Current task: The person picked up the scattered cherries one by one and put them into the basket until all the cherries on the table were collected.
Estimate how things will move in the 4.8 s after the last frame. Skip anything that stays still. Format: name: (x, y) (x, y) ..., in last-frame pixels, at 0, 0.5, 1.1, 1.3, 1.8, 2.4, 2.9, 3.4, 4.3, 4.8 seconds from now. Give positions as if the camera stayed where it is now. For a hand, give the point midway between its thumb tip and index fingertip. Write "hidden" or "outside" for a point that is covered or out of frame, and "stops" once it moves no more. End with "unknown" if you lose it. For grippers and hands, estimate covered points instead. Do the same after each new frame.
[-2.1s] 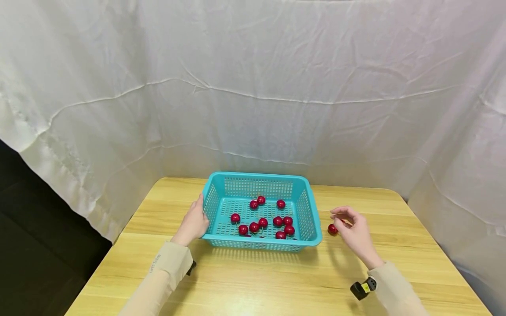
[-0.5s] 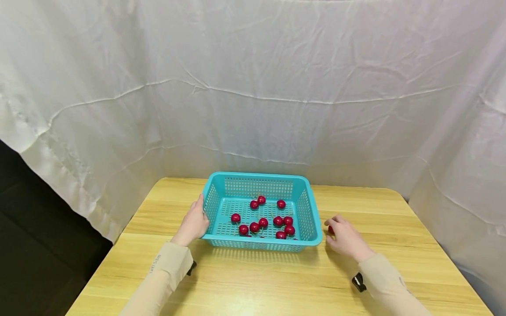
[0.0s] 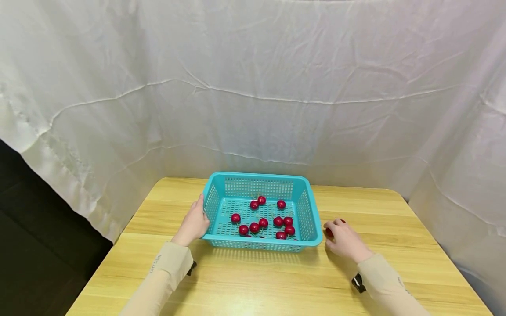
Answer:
red cherry: (329, 233) (334, 240) (341, 247) (342, 247) (344, 246) (344, 238) (339, 229) (324, 220) (302, 220) (298, 217)
right hand: (328, 234) (332, 244) (341, 251) (343, 252) (342, 250) (340, 243) (336, 231) (317, 224) (294, 225) (291, 220)

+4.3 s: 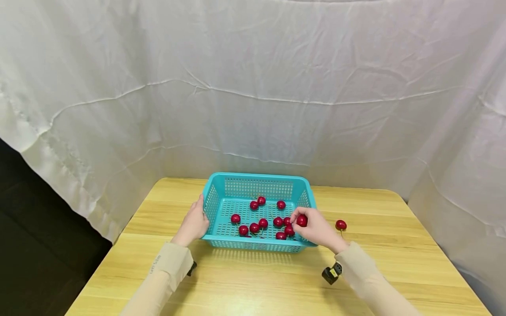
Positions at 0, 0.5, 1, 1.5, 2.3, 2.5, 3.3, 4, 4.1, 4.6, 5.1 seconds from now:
red cherry: (302, 220) (298, 217) (295, 205) (291, 198) (289, 191) (287, 192) (280, 225) stops
right hand: (294, 226) (291, 220) (289, 208) (286, 202) (284, 195) (282, 195) (283, 196) (302, 194) (305, 193) (323, 197) (335, 209)

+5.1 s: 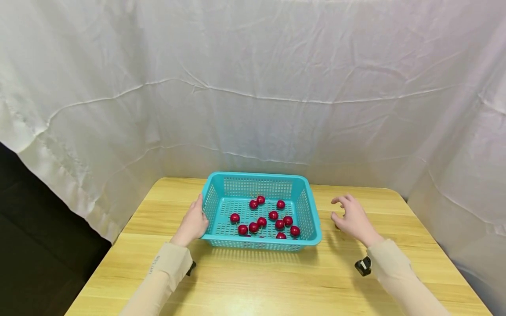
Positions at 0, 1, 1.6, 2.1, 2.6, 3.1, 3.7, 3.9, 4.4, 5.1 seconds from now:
red cherry: (338, 226) (338, 226) (337, 226) (336, 230) (337, 234) (337, 234) (336, 213) (331, 207) (309, 205) (287, 206)
right hand: (334, 208) (334, 221) (332, 229) (332, 233) (338, 240) (338, 241) (333, 219) (328, 211) (304, 207) (282, 209)

